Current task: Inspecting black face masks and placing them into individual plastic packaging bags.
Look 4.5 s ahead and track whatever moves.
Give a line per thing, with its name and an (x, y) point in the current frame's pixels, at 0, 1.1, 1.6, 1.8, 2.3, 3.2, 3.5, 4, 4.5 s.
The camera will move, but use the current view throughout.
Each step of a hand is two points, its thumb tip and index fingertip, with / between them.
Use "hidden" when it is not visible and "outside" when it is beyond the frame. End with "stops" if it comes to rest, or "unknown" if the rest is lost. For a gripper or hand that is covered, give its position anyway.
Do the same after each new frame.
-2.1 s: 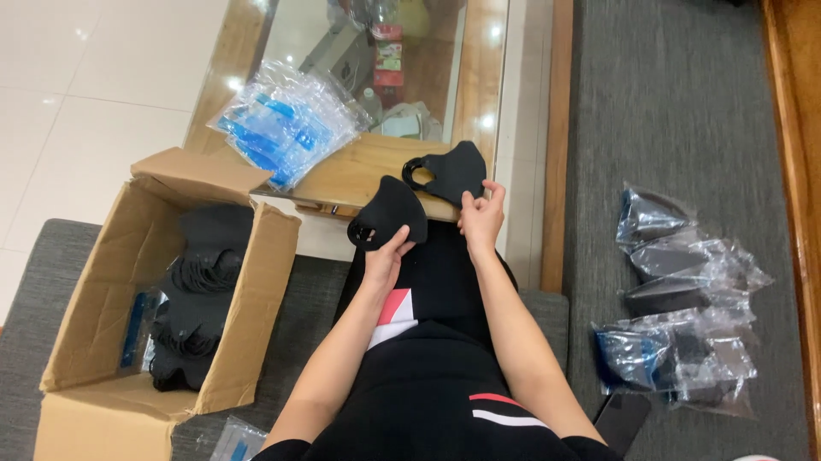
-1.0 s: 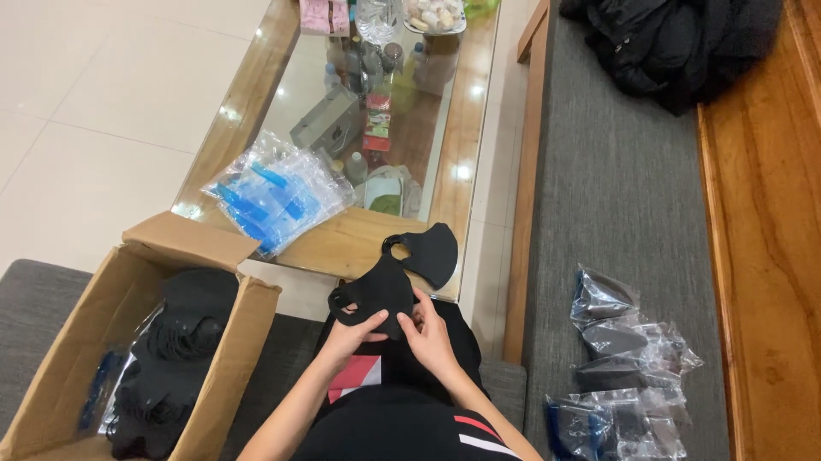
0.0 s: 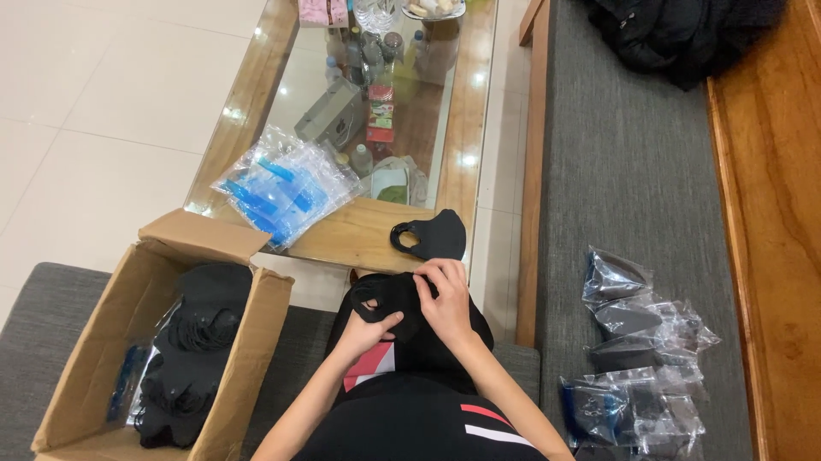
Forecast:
stack of black face masks: (389, 302) (348, 276) (354, 272) (356, 274) (368, 272) (390, 282) (389, 289) (377, 281) (371, 278)
left hand: (405, 313)/(400, 301) (363, 288)/(349, 275) (370, 288)/(351, 273) (374, 288)/(352, 274) (386, 286)/(364, 272) (402, 296)/(393, 282) (404, 303)/(397, 290) (391, 291)/(380, 281) (389, 294)/(373, 279)
right hand: (417, 275)/(415, 273) (442, 262)/(441, 261) (453, 261)/(460, 260) (448, 258)/(464, 249) (443, 255)/(464, 243) (411, 269)/(418, 241) (410, 270)/(408, 247) (404, 285)/(405, 277) (403, 283)/(401, 275)

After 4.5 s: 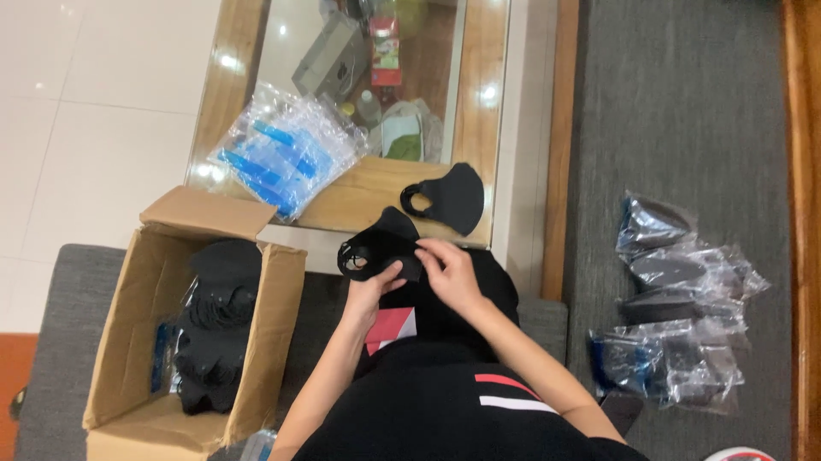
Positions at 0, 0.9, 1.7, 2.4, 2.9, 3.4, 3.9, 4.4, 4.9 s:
stack of black face masks: (384, 246) (369, 244) (392, 247) (397, 263) (378, 244) (380, 243) (354, 241) (361, 241) (371, 240)
black face mask: (382, 255) (449, 194) (450, 195) (450, 195) (450, 195) (450, 195) hidden hidden hidden
black face mask: hidden hidden hidden hidden hidden (383, 251) (445, 192) stops
left hand: (403, 262)/(387, 245) (387, 261)/(367, 246) (407, 262)/(388, 246) (416, 279)/(400, 258) (397, 257)/(386, 246) (400, 262)/(384, 246) (376, 257)/(363, 246) (380, 257)/(370, 247) (392, 258)/(370, 242)
right hand: (417, 250)/(414, 242) (468, 219)/(480, 200) (416, 245)/(419, 216) (421, 241)/(418, 231) (409, 256)/(409, 246) (421, 242)/(415, 236) (463, 218)/(462, 212) (471, 216)/(473, 209) (469, 219)/(472, 206)

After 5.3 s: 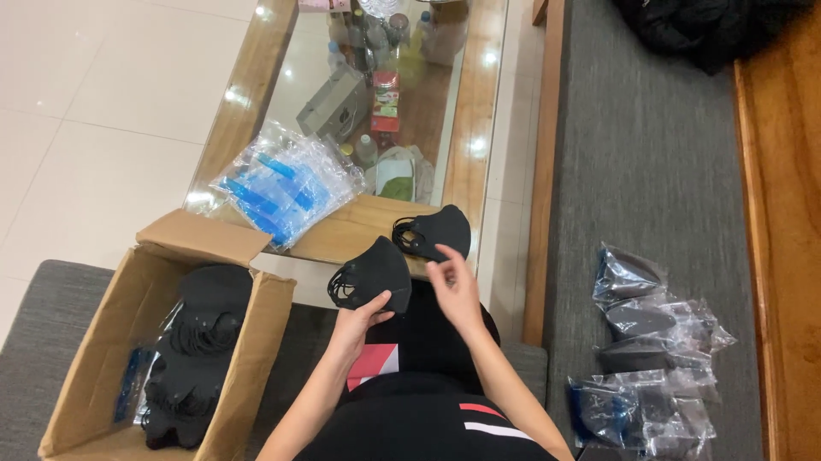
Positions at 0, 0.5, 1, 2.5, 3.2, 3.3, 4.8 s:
stack of black face masks: (376, 275) (388, 285) (391, 298) (354, 276) (358, 275) (358, 275) (379, 286)
left hand: (395, 292)/(375, 276) (402, 297)/(388, 283) (407, 306)/(402, 299) (375, 288)/(360, 286) (379, 294)/(363, 286) (379, 294)/(363, 285) (395, 296)/(387, 287)
right hand: (430, 265)/(436, 247) (411, 284)/(417, 249) (413, 272)/(417, 271) (456, 257)/(463, 248) (455, 257)/(464, 240) (454, 257)/(464, 240) (409, 277)/(406, 266)

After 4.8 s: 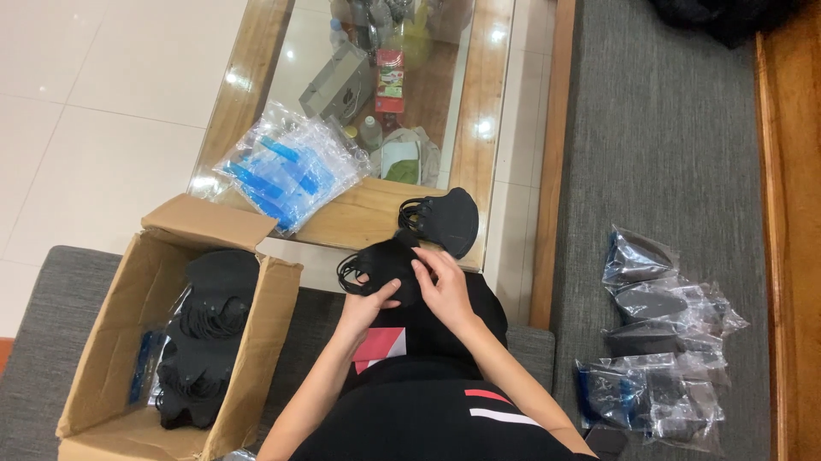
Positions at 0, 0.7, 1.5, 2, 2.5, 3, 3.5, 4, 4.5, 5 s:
stack of black face masks: (385, 270) (369, 258) (364, 256) (367, 257) (392, 264) (397, 272) (393, 274) (393, 278) (394, 275) (380, 249)
black face mask: hidden (429, 218) (445, 218) stops
left hand: (402, 281)/(394, 271) (389, 274)/(371, 261) (386, 274)/(367, 263) (388, 274)/(370, 263) (411, 279)/(399, 269) (414, 287)/(405, 278) (410, 286)/(401, 276) (415, 291)/(408, 276) (413, 289)/(408, 275) (397, 270)/(389, 261)
right hand: (415, 261)/(413, 251) (450, 239)/(449, 233) (463, 235)/(470, 225) (462, 236)/(476, 224) (416, 260)/(419, 234) (417, 254)/(418, 235) (416, 257)/(416, 235) (419, 251)/(412, 242) (417, 256)/(413, 244) (406, 276)/(403, 267)

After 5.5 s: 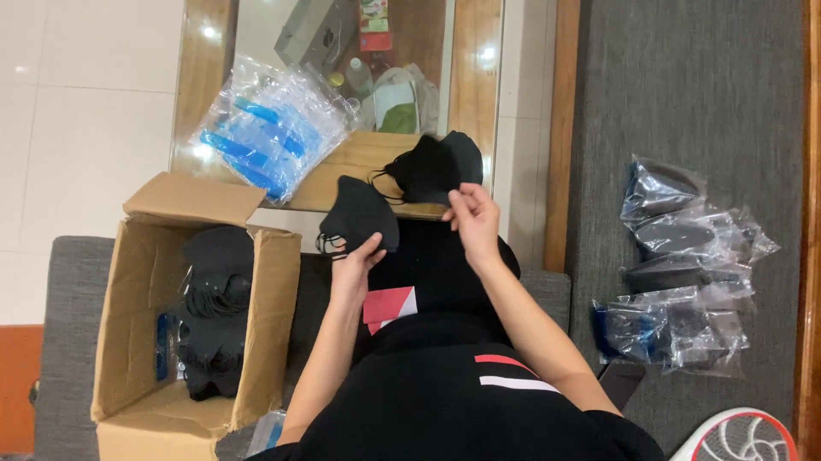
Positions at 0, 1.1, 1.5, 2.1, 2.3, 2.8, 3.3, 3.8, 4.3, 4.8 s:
stack of black face masks: (359, 219) (368, 217) (386, 222) (402, 234) (399, 239) (382, 220) (370, 222) stops
black face mask: (425, 170) (441, 166) (441, 168) (441, 168) (441, 168) (441, 168) hidden hidden hidden hidden
black face mask: hidden hidden hidden hidden hidden (374, 222) (418, 177) (443, 166) stops
left hand: (382, 234)/(364, 219) (392, 237)/(373, 222) (406, 239)/(389, 229) (424, 250)/(418, 240) (419, 252)/(416, 243) (401, 234)/(393, 231) (387, 231)/(375, 226) (379, 229)/(363, 224) stops
right hand: (453, 194)/(456, 188) (437, 197)/(447, 166) (426, 199)/(439, 164) (419, 210)/(419, 181) (418, 210)/(414, 201) (408, 234)/(406, 226) (440, 198)/(437, 192) (461, 191)/(457, 185) (464, 190)/(467, 178) (467, 190)/(472, 176)

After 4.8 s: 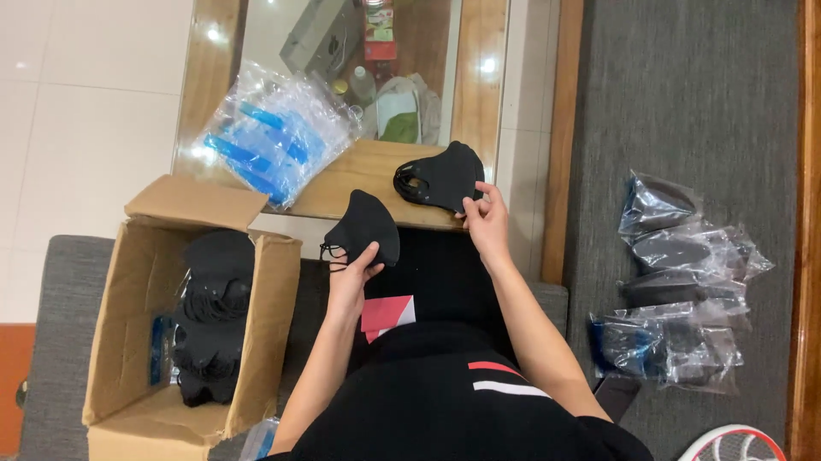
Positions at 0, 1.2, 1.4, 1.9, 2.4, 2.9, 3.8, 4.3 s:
stack of black face masks: (364, 230) (398, 249) (394, 253) (380, 228) (368, 225) (367, 224) (395, 231) (397, 242)
black face mask: hidden hidden hidden (373, 239) (437, 177) (444, 179) stops
left hand: (381, 239)/(363, 236) (415, 261)/(409, 255) (413, 260)/(407, 258) (404, 249)/(390, 238) (388, 244)/(370, 234) (386, 244)/(367, 234) (411, 247)/(401, 242) (415, 256)/(399, 252)
right hand: (468, 202)/(473, 188) (420, 229)/(414, 202) (417, 226)/(409, 217) (407, 246)/(399, 238) (455, 196)/(457, 188) (466, 194)/(475, 178) (415, 225)/(419, 198) (418, 223)/(412, 201)

